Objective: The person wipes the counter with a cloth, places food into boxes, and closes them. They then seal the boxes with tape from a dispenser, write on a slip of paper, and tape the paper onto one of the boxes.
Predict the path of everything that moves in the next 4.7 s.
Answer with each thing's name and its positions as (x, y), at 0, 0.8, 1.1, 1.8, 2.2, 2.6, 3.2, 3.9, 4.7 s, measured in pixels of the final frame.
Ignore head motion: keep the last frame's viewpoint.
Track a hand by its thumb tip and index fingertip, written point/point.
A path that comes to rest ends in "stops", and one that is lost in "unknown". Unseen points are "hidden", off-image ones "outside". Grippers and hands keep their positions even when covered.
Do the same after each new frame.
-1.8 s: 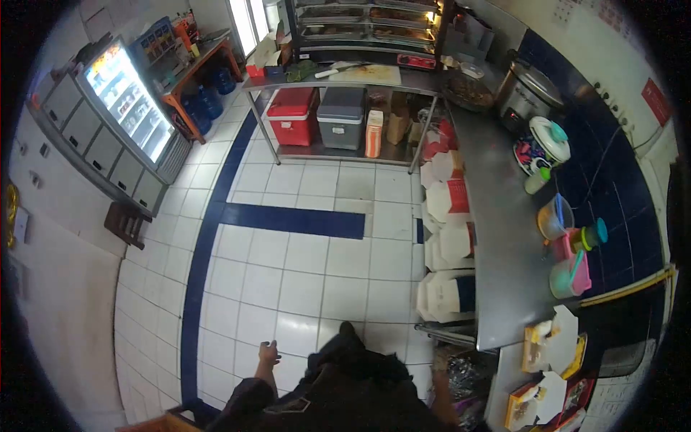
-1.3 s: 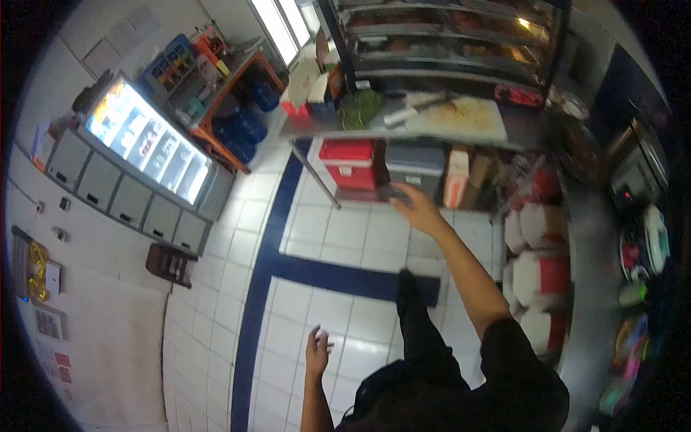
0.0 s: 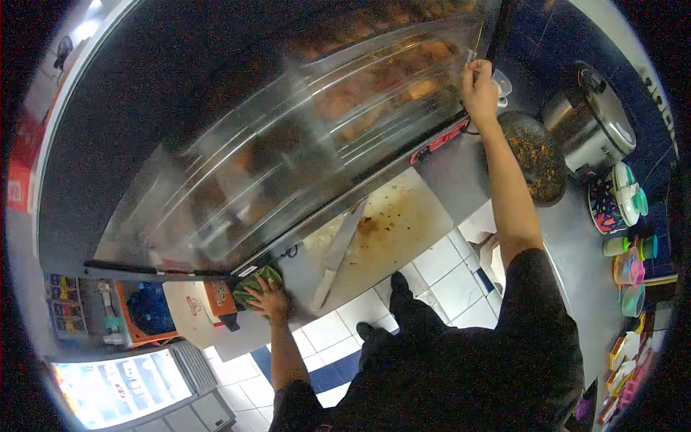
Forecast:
green cloth: (257, 285) (364, 344) (523, 286) (588, 320) (576, 390) (593, 335) stops
left hand: (271, 275)/(257, 273) (390, 350)/(394, 341) (574, 322)/(571, 309) (594, 347)/(599, 334) (597, 396)/(593, 396) (608, 369)/(615, 358) outside (618, 393)/(622, 385) (618, 388)/(620, 383)
right hand: (464, 62)/(472, 63) (407, 361)/(420, 337) (484, 385)/(490, 380) outside (597, 403)/(607, 397) unknown

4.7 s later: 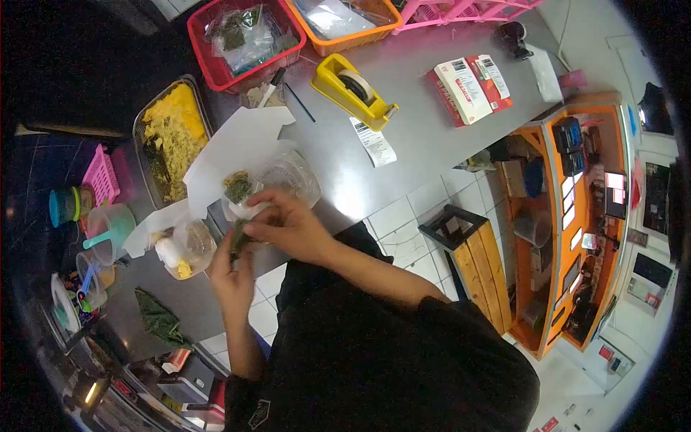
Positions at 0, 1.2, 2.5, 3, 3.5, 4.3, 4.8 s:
white and yellow meal box: (265, 178) (268, 196) (275, 215) (281, 212) (286, 211) (285, 214) (291, 206)
small green sauce packet: (239, 238) hidden (170, 238) stops
left hand: (242, 249)/(235, 228) (230, 225)/(238, 220) (232, 230)/(219, 213) (235, 232)/(233, 220) (228, 221)/(243, 213) (260, 203)/(234, 196) (260, 198)/(240, 179)
right hand: (254, 223)/(251, 193) (295, 146)/(301, 153) (315, 182)/(285, 161) (321, 198)/(304, 179) (324, 185)/(312, 182) (321, 219)/(315, 171) (327, 183)/(309, 168)

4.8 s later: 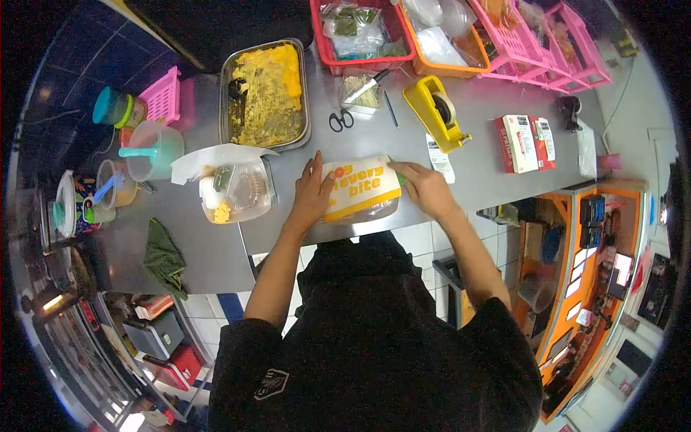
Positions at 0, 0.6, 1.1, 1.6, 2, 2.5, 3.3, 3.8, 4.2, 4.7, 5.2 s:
white and yellow meal box: (360, 189) (358, 194) (355, 194) (359, 193) (355, 197) (361, 191) (368, 180) (367, 179) (365, 178) (380, 173) (375, 177)
left hand: (332, 172)/(317, 149) (333, 175)/(319, 152) (341, 173)/(324, 155) (341, 172)/(325, 154) (348, 199)/(348, 172) (333, 213)/(348, 190) (343, 210)/(353, 188) (334, 202)/(345, 186) (340, 208)/(347, 194) (399, 189)/(392, 185) (463, 129)/(457, 130)
right hand: (403, 178)/(392, 160) (396, 201)/(390, 181) (387, 181)/(391, 180) (391, 178)/(395, 173) (348, 200)/(350, 164) (371, 221)/(358, 196) (382, 204)/(369, 195) (378, 207)/(364, 197) (377, 205)/(364, 197) (384, 208)/(375, 202) (382, 206)/(383, 202)

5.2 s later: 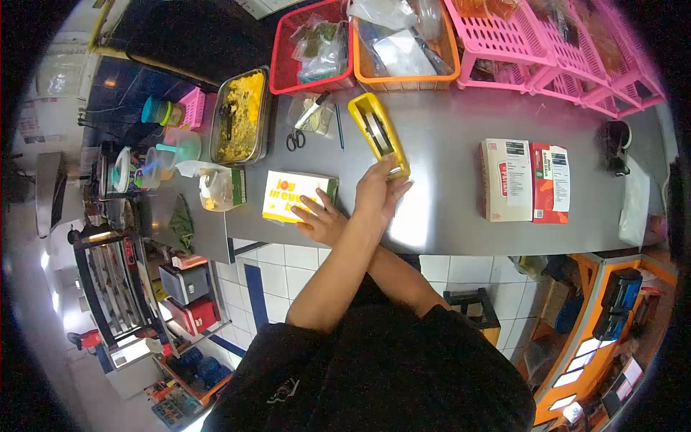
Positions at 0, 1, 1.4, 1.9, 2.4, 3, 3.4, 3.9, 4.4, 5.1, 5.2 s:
white and yellow meal box: (298, 198) (292, 196) (298, 194) (292, 199) (299, 198) (292, 200) (295, 200) (296, 199) (286, 199) (311, 197) (312, 197)
left hand: (389, 157)/(394, 156) (288, 217)/(294, 229) (297, 217)/(289, 218) (340, 207)/(337, 192) (396, 179)/(401, 178) (306, 221)/(313, 231) (306, 229)/(312, 237) (314, 221)/(315, 229) (292, 232)/(290, 229) (288, 219)/(281, 202) (289, 221)/(283, 204)
right hand: (300, 225)/(302, 222) (306, 225)/(302, 222) (312, 225)/(303, 220) (316, 232)/(300, 220) (317, 224)/(308, 217) (321, 219)/(327, 218) (324, 221)/(328, 219) (326, 221)/(328, 220) (293, 236)/(292, 212) (308, 219)/(295, 203) (310, 221)/(292, 205)

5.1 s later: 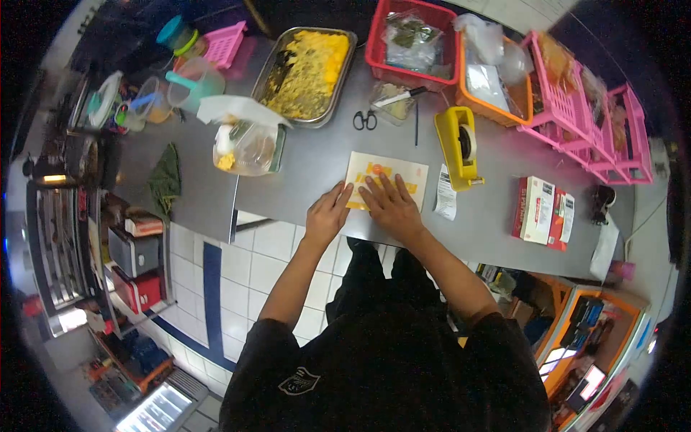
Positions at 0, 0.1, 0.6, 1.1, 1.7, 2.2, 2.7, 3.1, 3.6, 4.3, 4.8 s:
left hand: (345, 201)/(351, 181) (346, 205)/(351, 184) (480, 170)/(467, 167) (462, 189)/(456, 194) (356, 197)/(358, 213) (357, 197)/(343, 196) (345, 200)/(341, 198) (345, 197)/(349, 196) (347, 194)/(351, 199) (351, 200)/(357, 203) (354, 196)/(357, 201)

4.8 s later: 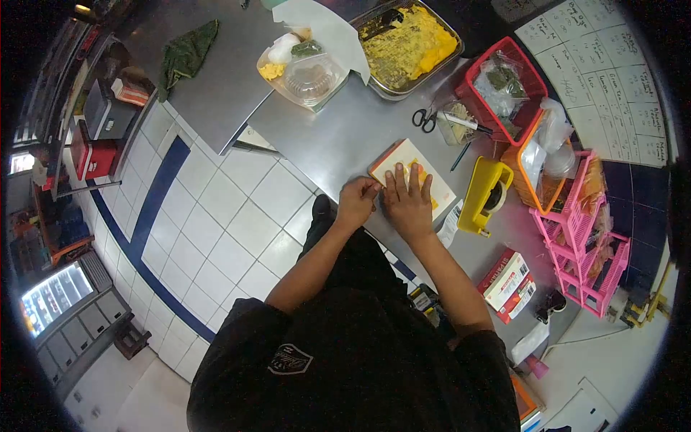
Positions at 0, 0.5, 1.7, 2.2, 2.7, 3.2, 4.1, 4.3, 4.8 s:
white and yellow meal box: (411, 179) (412, 181) (439, 161) stops
white and yellow meal box: (306, 66) (306, 66) (332, 118) (325, 118) (341, 153) (383, 207) (394, 199) (394, 199) (394, 193)
left hand: (380, 181)/(377, 186) (366, 175)/(349, 180) (295, 82)/(315, 58) (289, 81)/(294, 79) (326, 113)/(326, 118) (384, 171)/(386, 165) (363, 191)/(388, 191) (363, 191)/(384, 193) (362, 201)/(382, 189)
right hand: (386, 193)/(389, 172) (379, 179)/(390, 168) (338, 152)/(349, 121) (356, 144)/(365, 124) (376, 169)/(375, 168) (415, 229)/(409, 229) (383, 224)/(391, 204) (386, 226)/(387, 206) (389, 231)/(386, 219)

